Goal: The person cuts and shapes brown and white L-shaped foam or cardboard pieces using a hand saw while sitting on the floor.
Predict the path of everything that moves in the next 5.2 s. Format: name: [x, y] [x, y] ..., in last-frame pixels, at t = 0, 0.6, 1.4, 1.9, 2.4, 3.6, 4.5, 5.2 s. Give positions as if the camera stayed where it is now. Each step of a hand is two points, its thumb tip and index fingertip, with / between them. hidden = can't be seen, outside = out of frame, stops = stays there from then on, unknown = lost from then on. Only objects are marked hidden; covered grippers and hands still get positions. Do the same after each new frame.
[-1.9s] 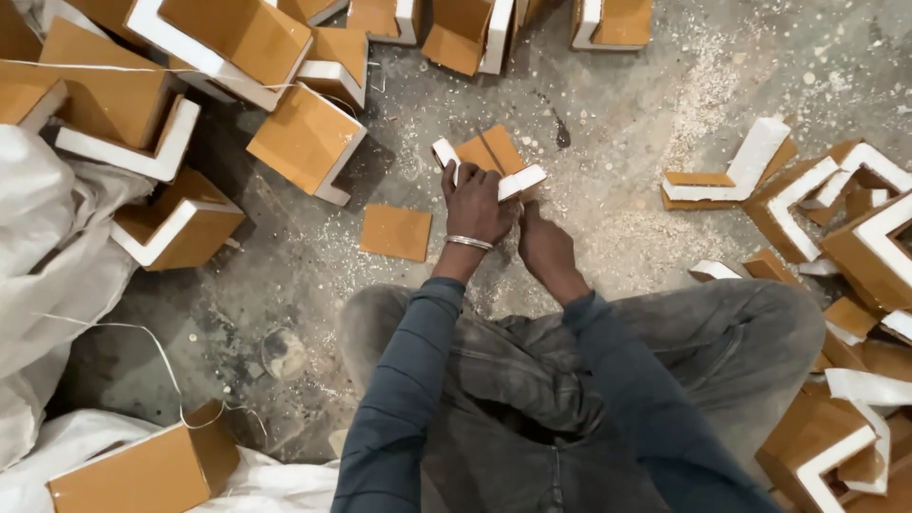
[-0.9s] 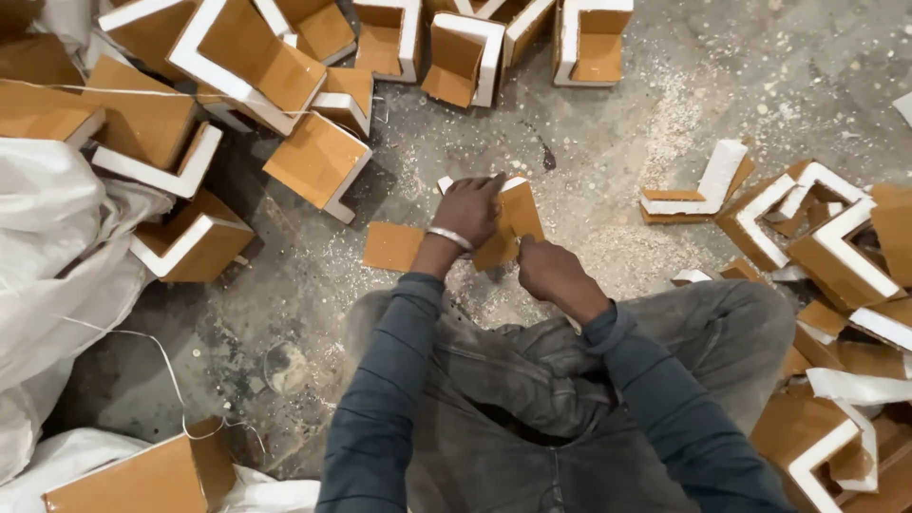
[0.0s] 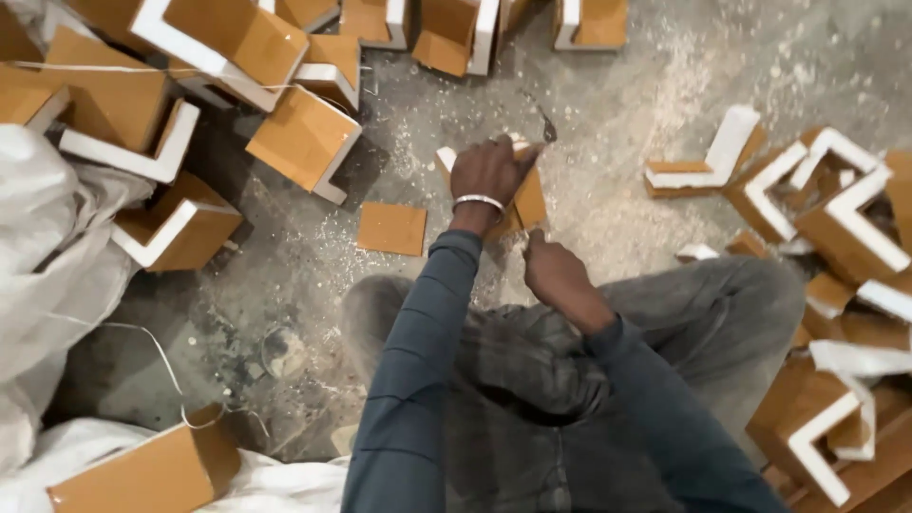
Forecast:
hand saw knife with cream handle: [522, 225] [520, 237] [516, 205] [512, 206] [511, 201] [505, 205] [506, 220] [539, 283]
cardboard and foam corner piece: [499, 188] [494, 183] [501, 176] [499, 172] [496, 170] [483, 146] [482, 149] [470, 166]
left hand: [534, 152]/[499, 165] [527, 138]/[493, 153] [535, 128]/[499, 146] [521, 117]/[488, 141] [515, 123]/[484, 140] [527, 153]/[470, 110] [526, 150]/[469, 109] [499, 147]/[451, 107]
right hand: [527, 261]/[536, 254] [527, 269]/[540, 264] [527, 236]/[533, 227] [523, 235]/[528, 226] [516, 228]/[521, 218] [505, 226]/[509, 218] [504, 245]/[511, 236] [552, 324]/[558, 307]

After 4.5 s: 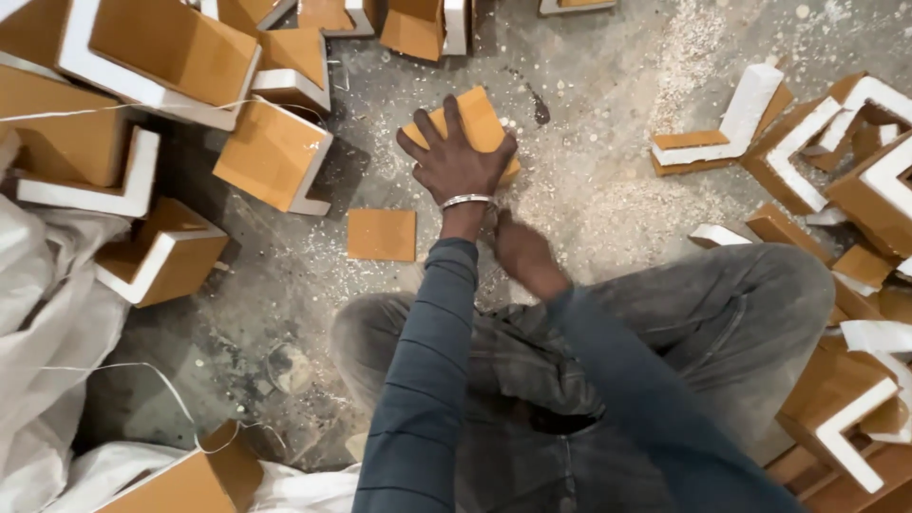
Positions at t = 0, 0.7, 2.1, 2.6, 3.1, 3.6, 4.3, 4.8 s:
hand saw knife with cream handle: [497, 208] [532, 278] [503, 219] [493, 217] [489, 230] [490, 259] [469, 236] [517, 313]
cardboard and foam corner piece: [462, 140] [451, 158] [460, 148] [462, 164] [447, 185] [433, 185] [425, 180] [414, 190]
left hand: [510, 138]/[445, 96] [480, 137]/[426, 94] [483, 141]/[441, 101] [477, 140]/[430, 96] [516, 194]/[443, 142] [467, 163]/[414, 142] [461, 163]/[407, 132] [432, 168]/[385, 143]
right hand: [496, 236]/[504, 224] [548, 321]/[553, 301] [505, 243]/[513, 231] [508, 246]/[510, 234] [499, 274]/[495, 252] [505, 295]/[505, 279] [484, 265]/[486, 253] [543, 349]/[544, 333]

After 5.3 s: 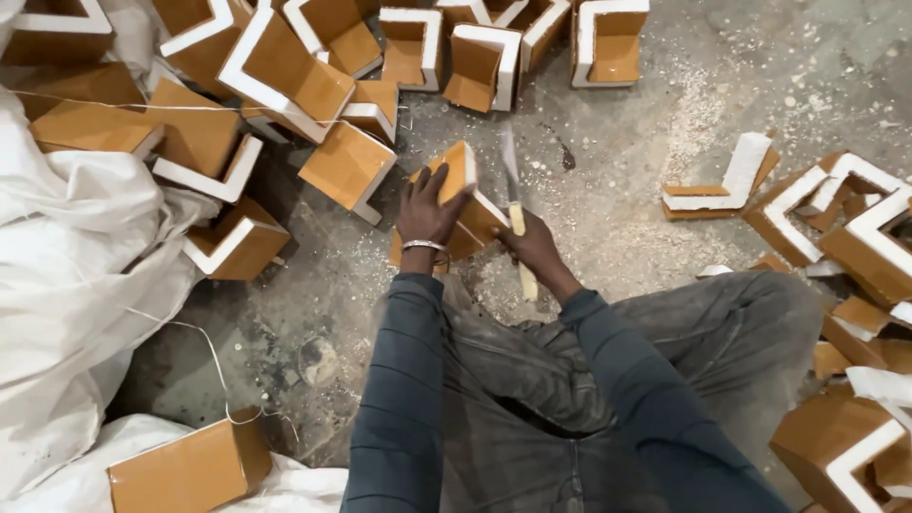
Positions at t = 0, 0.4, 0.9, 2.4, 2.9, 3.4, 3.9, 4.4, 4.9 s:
hand saw knife with cream handle: [514, 202] [631, 209] [547, 214] [523, 190] [489, 189] [506, 196] [506, 194] [518, 197] [516, 189]
L-shaped foam and cardboard offcut: hidden [595, 190] [531, 240] [491, 200] [468, 193] [474, 190] [467, 193] [484, 191] [482, 192]
left hand: [472, 194]/[440, 167] [456, 193]/[439, 159] [462, 199]/[448, 165] [449, 185]/[439, 165] [448, 186]/[440, 165] [464, 198]/[425, 169] [461, 200]/[423, 172] [458, 198]/[422, 172] [467, 201]/[422, 174]
right hand: [494, 231]/[499, 217] [598, 239]/[604, 231] [532, 234]/[532, 234] [502, 219]/[503, 185] [484, 231]/[484, 194] [491, 218]/[487, 186] [490, 217]/[486, 190] [500, 218]/[496, 197] [498, 215]/[492, 197]

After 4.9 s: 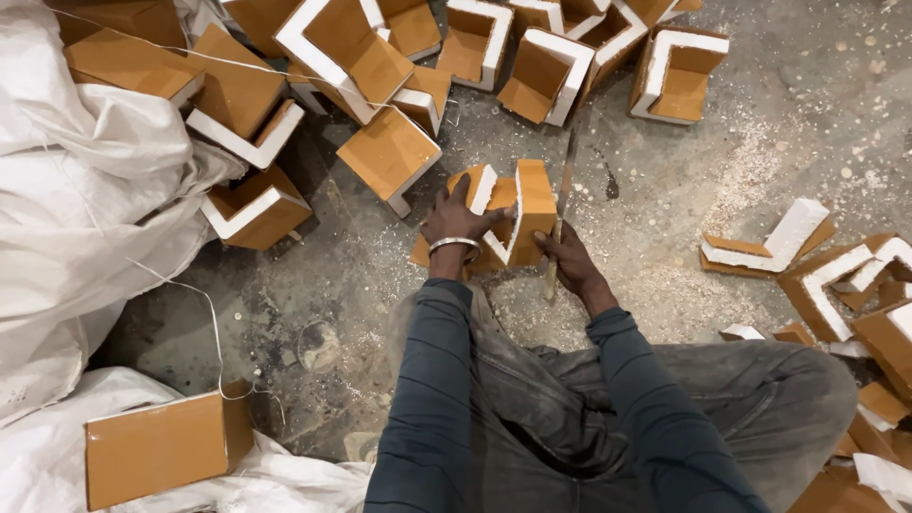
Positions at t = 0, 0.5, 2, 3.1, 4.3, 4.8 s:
hand saw knife with cream handle: [560, 211] [550, 211] [864, 312] [603, 253] [578, 274] [639, 261]
cardboard and foam corner piece: [480, 214] [480, 216] [487, 221] [571, 276] [569, 280] [565, 288]
L-shaped foam and cardboard offcut: [532, 211] [526, 211] [798, 275] [904, 496] stops
left hand: [509, 214]/[464, 177] [508, 220]/[463, 179] [497, 210]/[454, 173] [556, 252]/[539, 205] [563, 260]/[550, 220] [563, 264]/[559, 231]
right hand: [538, 234]/[532, 213] [528, 241]/[528, 205] [791, 309]/[823, 307] [588, 295]/[604, 276] [565, 287]/[566, 276] [604, 274]/[611, 256]

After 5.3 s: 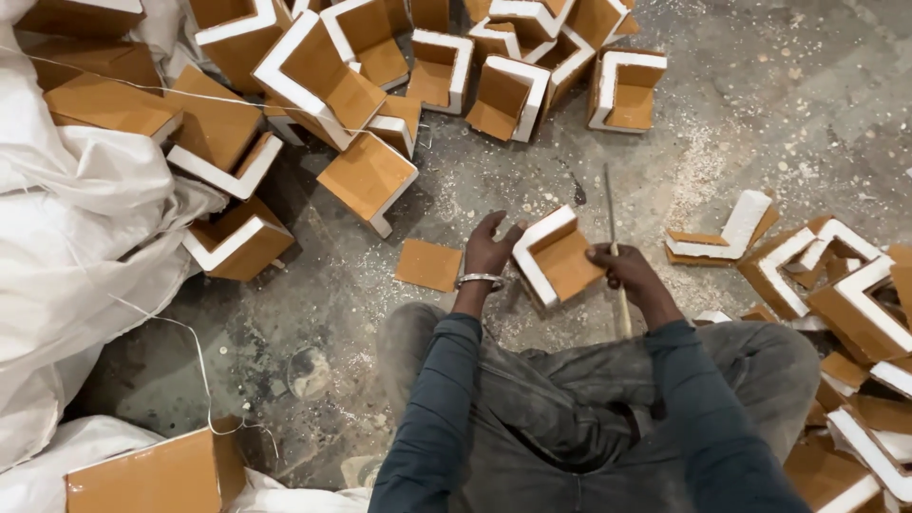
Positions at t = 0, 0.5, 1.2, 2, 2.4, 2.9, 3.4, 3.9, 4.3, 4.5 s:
hand saw knife with cream handle: [614, 245] [630, 252] [695, 284] [645, 262] [593, 248] [582, 189] [536, 200] [539, 126] [529, 171] [516, 142]
cardboard and foam corner piece: [556, 259] [605, 78] stops
cardboard and foam corner piece: [368, 180] [368, 180] [364, 184] [424, 183] [462, 191] [459, 182] [458, 175] [458, 177] [457, 175] [460, 170]
L-shaped foam and cardboard offcut: [727, 237] [727, 237] [726, 248] [731, 216] stops
left hand: [527, 230]/[505, 213] [443, 201]/[448, 201] [365, 203]/[395, 200] [388, 192]/[400, 200] [427, 186]/[428, 205] [431, 177]/[431, 199] [427, 174]/[431, 193] [434, 176]/[435, 193] stops
right hand: [590, 252]/[588, 253] [609, 254]/[605, 247] [688, 262]/[688, 259] [636, 265]/[651, 239] [587, 249]/[590, 230] [575, 199]/[583, 181] [527, 209]/[533, 192] [530, 140]/[538, 122] [521, 179]/[531, 163] [510, 151]/[515, 137]

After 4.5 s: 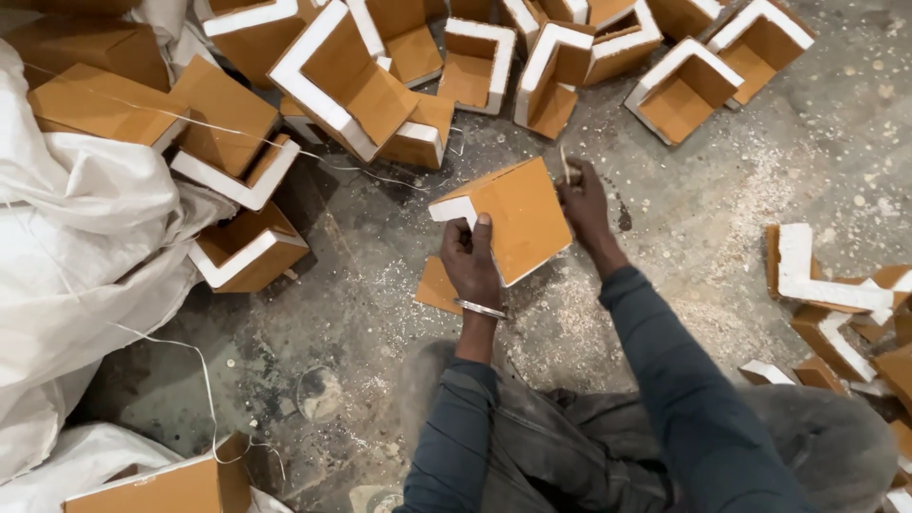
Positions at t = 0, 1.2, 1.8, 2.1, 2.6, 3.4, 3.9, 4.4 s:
hand saw knife with cream handle: [566, 167] [638, 287] [591, 281] [583, 284] [582, 285] [583, 285] [577, 272] [586, 305]
cardboard and foam corner piece: [509, 219] [541, 259] [552, 252] [552, 250] [552, 249] stops
left hand: [480, 217]/[480, 232] [559, 309]/[548, 260] [554, 284]/[552, 256] [552, 285]/[553, 257] [546, 286]/[552, 259] [563, 283]/[552, 261] stops
right hand: [559, 177]/[566, 160] [639, 322]/[640, 308] [597, 324]/[605, 300] [587, 323]/[594, 301] [590, 323]/[595, 306] [591, 323]/[596, 314] [587, 305]/[591, 291] [592, 337]/[598, 325]

